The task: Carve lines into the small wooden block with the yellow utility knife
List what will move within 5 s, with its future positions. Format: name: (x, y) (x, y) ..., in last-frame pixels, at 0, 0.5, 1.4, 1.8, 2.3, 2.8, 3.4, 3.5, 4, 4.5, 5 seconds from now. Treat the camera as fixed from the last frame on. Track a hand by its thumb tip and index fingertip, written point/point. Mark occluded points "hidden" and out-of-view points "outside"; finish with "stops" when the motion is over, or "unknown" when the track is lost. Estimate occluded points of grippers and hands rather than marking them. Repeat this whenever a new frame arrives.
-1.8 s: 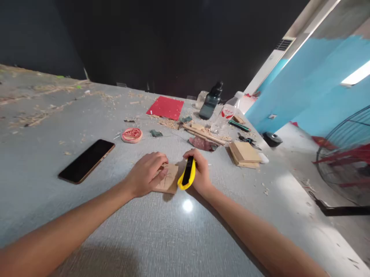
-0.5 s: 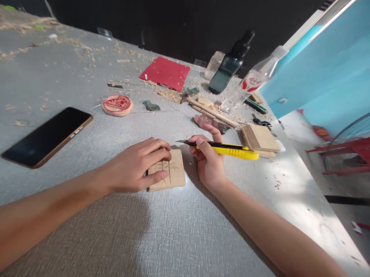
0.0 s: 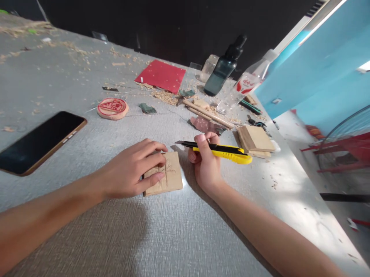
yellow utility knife: (217, 150) (214, 143) (209, 150) (208, 154) (212, 153) (211, 157) (211, 154) (211, 153) stops
left hand: (162, 171)/(162, 168) (160, 175)/(165, 176) (161, 172)/(166, 176) (162, 173)/(164, 176) (169, 204)/(172, 164) (163, 193)/(175, 157) (162, 193)/(174, 159) (162, 192)/(173, 159) (162, 189)/(173, 160) stops
right hand: (200, 133)/(205, 140) (193, 137)/(204, 133) (178, 151)/(184, 149) (176, 154)/(181, 154) (179, 151)/(184, 153) (172, 159)/(176, 158) (175, 157)/(177, 157) (176, 157)/(179, 158) (171, 154)/(174, 160) (175, 156)/(176, 157) (175, 156)/(176, 156)

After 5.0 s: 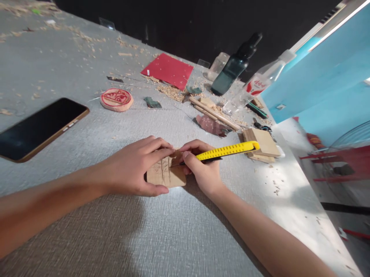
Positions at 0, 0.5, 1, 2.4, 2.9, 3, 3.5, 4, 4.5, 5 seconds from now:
right hand: (180, 153)/(181, 154) (177, 153)/(179, 156) (179, 153)/(181, 155) (177, 155)/(177, 156) (174, 156)/(177, 155) (172, 158)/(178, 154) (178, 151)/(184, 148) (181, 151)/(181, 152) (182, 155)/(180, 154) (182, 155)/(180, 154)

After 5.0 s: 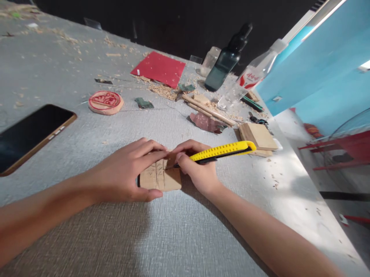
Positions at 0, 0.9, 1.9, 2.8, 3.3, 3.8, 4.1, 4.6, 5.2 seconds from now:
yellow utility knife: (216, 153) (219, 156) (225, 168) (236, 173) (220, 173) (234, 167) (219, 173) (232, 164) (224, 173)
small carved wooden block: (160, 172) (163, 174) (165, 180) stops
left hand: (161, 192)/(173, 156) (165, 206)/(173, 159) (162, 210)/(176, 156) (162, 201)/(170, 161) (164, 201)/(169, 161) (163, 201)/(169, 159) (164, 204)/(168, 161) (164, 200)/(169, 161) (162, 206)/(167, 162)
right hand: (175, 155)/(173, 154) (172, 151)/(174, 156) (176, 155)/(171, 153) (185, 159)/(176, 162) (168, 161)/(163, 153) (186, 154)/(179, 155) (168, 163)/(167, 151) (186, 159)/(180, 154) (172, 159)/(170, 152)

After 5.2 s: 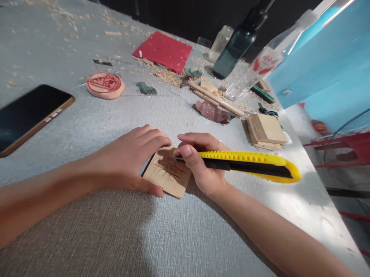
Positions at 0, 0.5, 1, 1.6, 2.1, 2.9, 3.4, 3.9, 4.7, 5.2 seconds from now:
yellow utility knife: (235, 162) (250, 160) (235, 167) (250, 159) (231, 165) (247, 159) (232, 166) (248, 159) (238, 138) (231, 133)
small carved wooden block: (168, 171) (167, 171) (167, 171) (167, 172) (167, 172) (167, 173) (166, 173) (168, 175) (177, 150) (162, 153)
left hand: (165, 195)/(171, 151) (163, 199)/(169, 151) (164, 199)/(169, 151) (163, 201)/(169, 151) (163, 199)/(170, 151) (164, 199)/(169, 153) (164, 199)/(170, 152) (166, 202)/(170, 154) (165, 170)/(182, 156) (163, 158)/(167, 158)
right hand: (177, 147)/(175, 139) (192, 146)/(181, 148) (177, 154)/(177, 135) (193, 145)/(185, 148) (173, 154)/(172, 140) (195, 142)/(187, 141) (173, 153)/(169, 146) (194, 146)/(187, 151) (235, 112)/(213, 116) (205, 118)/(206, 123)

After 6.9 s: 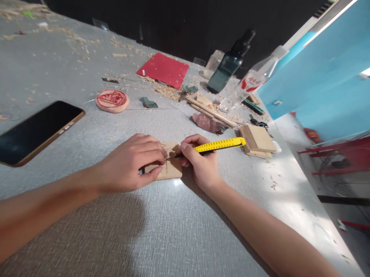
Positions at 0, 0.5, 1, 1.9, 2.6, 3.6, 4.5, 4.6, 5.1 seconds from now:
yellow utility knife: (212, 146) (214, 147) (215, 147) (213, 147) (218, 149) stops

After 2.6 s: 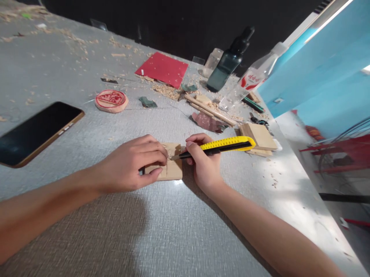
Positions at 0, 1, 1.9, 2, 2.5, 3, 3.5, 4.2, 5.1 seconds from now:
left hand: (162, 168)/(166, 168) (162, 167)/(166, 167) (162, 167)/(166, 167) (162, 167)/(166, 167) (162, 168)/(166, 168) (161, 168)/(166, 168) (162, 168)/(170, 165) (161, 167)/(174, 164) (161, 167)/(158, 167)
right hand: (186, 144)/(189, 143) (187, 141)/(189, 144) (187, 141)/(189, 142) (184, 141)/(186, 144) (182, 143)/(183, 146) (180, 144)/(178, 149) (174, 146)/(175, 147) (190, 137)/(192, 131) (189, 141)/(190, 145)

